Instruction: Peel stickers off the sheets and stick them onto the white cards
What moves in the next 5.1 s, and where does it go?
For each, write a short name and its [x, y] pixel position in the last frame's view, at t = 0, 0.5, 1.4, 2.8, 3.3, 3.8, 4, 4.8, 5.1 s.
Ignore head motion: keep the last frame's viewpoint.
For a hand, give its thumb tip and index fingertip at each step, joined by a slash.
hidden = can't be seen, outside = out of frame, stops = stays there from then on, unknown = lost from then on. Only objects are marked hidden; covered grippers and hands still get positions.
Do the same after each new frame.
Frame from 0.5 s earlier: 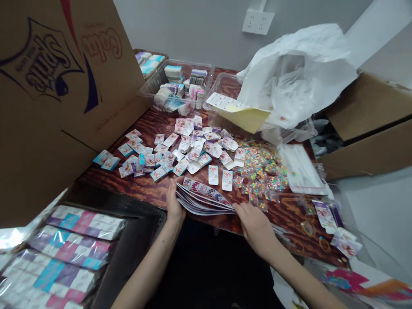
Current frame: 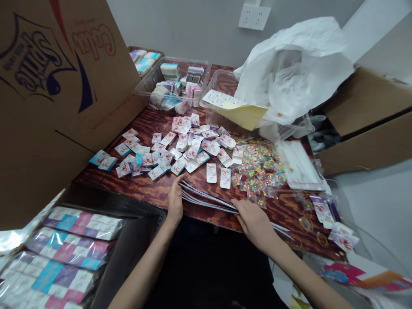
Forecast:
stack of colorful sticker sheets: [219, 203] [219, 199] [225, 210] [229, 209] stops
colorful sticker sheet: hidden hidden [217, 191] [226, 202] [221, 188] [229, 190] [237, 196] [252, 173] [253, 181]
small white and blue card box: [225, 178] [225, 178] [225, 178] [225, 178] [225, 178] [225, 178] [225, 178] [228, 225] [228, 223]
tiny clear bag of beads: hidden hidden hidden hidden [240, 177] [234, 187] [237, 194] [254, 173] [254, 182]
left hand: [177, 185]/[185, 176] [196, 196]/[194, 182] [193, 188]/[192, 177] [225, 192]/[224, 195] [224, 184]/[224, 188] [232, 191]/[232, 195] [230, 193]/[238, 192] [228, 178]/[230, 176] [224, 225]/[233, 208]
right hand: [241, 212]/[233, 202] [235, 207]/[230, 200] [232, 191]/[232, 194] [231, 202]/[232, 204] [239, 179]/[239, 183] [236, 186]/[236, 186] [240, 189]/[243, 191] [261, 171]/[263, 172] [258, 180]/[260, 181]

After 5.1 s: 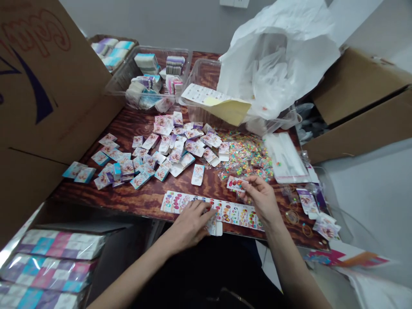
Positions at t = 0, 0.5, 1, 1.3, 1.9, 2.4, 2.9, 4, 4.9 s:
stack of colorful sticker sheets: [216, 210] [216, 210] [216, 210] [216, 210] [216, 210] [216, 210] [216, 210] [212, 204] [212, 192]
colorful sticker sheet: [236, 184] [231, 193] [219, 198] hidden hidden hidden hidden hidden hidden
colorful sticker sheet: hidden hidden hidden hidden hidden hidden hidden [212, 202] [200, 190]
small white and blue card box: [214, 227] [209, 205] [214, 206] [212, 198] [215, 184] [214, 188] [211, 195] [137, 190] [134, 196]
tiny clear bag of beads: [238, 184] [232, 193] hidden hidden hidden hidden hidden hidden hidden
left hand: [209, 230]/[218, 212] [209, 210]/[210, 208] [215, 204]/[218, 205] [212, 197]/[215, 197] [214, 186]/[214, 177] [215, 191]/[214, 182] [211, 194]/[208, 180] [143, 190]/[135, 176] [205, 200]/[201, 194]
right hand: [241, 182]/[243, 182] [233, 190]/[236, 189] [219, 198]/[222, 197] [216, 194]/[221, 193] [224, 182]/[225, 179] [222, 186]/[219, 184] [217, 189]/[214, 189] [216, 212]/[214, 195] [207, 198]/[204, 204]

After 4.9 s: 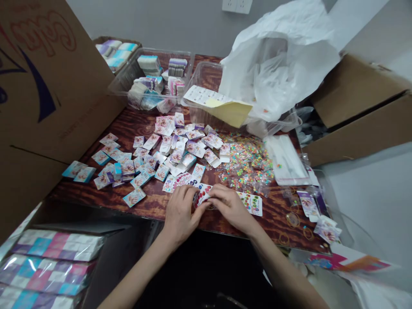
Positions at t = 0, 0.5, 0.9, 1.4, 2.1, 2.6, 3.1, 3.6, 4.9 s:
colorful sticker sheet: [201, 191] [214, 217] [212, 198] [211, 194] [217, 191] [215, 189] [214, 188] [215, 184] hidden
small white and blue card box: [198, 173] [198, 173] [198, 173] [198, 173] [198, 173] [198, 173] [201, 168] [203, 185] [211, 186]
tiny clear bag of beads: hidden hidden hidden [240, 176] [220, 189] [216, 188] [216, 187] [217, 183] hidden
left hand: [206, 201]/[202, 195] [201, 194]/[211, 197] [207, 188]/[207, 195] [215, 193]/[211, 202] [217, 185]/[215, 195] [215, 189]/[211, 200] [191, 168]/[201, 163] [202, 190]/[205, 179] [210, 189]/[208, 176]
right hand: [208, 199]/[205, 205] [219, 193]/[213, 199] [216, 193]/[216, 200] [236, 182]/[233, 182] [224, 186]/[224, 186] [216, 188]/[219, 187] [218, 184]/[222, 187] [220, 181]/[225, 187] [221, 183]/[222, 183]

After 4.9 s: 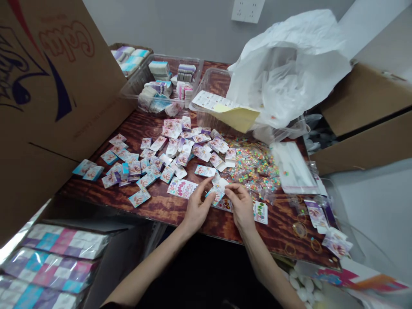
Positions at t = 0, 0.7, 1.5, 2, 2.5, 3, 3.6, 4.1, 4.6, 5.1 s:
colorful sticker sheet: hidden hidden hidden [216, 196] [220, 198] [208, 194] [213, 207] [222, 219] [218, 197] [212, 191]
small white and blue card box: [139, 197] [139, 197] [139, 197] [138, 180] hidden hidden hidden hidden hidden hidden
small white and blue card box: [217, 191] [217, 200] [213, 209] [139, 181] [139, 188] [139, 194] stops
left hand: [215, 194]/[214, 180] [219, 202]/[214, 191] [213, 207]/[214, 197] [148, 181]/[136, 168] [150, 176]/[139, 164] [211, 203]/[206, 181] [203, 204]/[217, 206] [219, 206]/[220, 209] [218, 199]/[219, 207] [214, 190]/[210, 201]
right hand: [226, 187]/[228, 188] [224, 193]/[221, 191] [221, 200]/[219, 205] [220, 201]/[222, 187] [225, 193]/[228, 197] [219, 196]/[218, 199] [222, 200]/[217, 204] [221, 197]/[217, 200] [224, 196]/[223, 201] [230, 181]/[230, 182]

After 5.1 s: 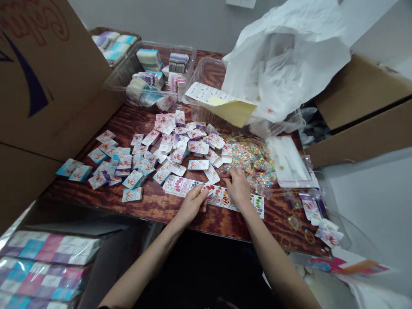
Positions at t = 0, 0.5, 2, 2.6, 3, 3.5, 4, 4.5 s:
tiny clear bag of beads: [230, 173] [212, 187] [217, 188] hidden hidden hidden hidden hidden
left hand: [209, 188]/[206, 199] [209, 197]/[209, 203] [202, 196]/[208, 192] [204, 192]/[208, 189] [209, 198]/[214, 193] [209, 191]/[207, 177] [209, 193]/[209, 186] [208, 196]/[208, 182]
right hand: [226, 178]/[225, 179] [208, 193]/[209, 189] [221, 186]/[223, 188] [213, 190]/[220, 191] [216, 194]/[216, 198] [214, 183]/[211, 185] [216, 187]/[215, 181] [214, 188]/[216, 189]

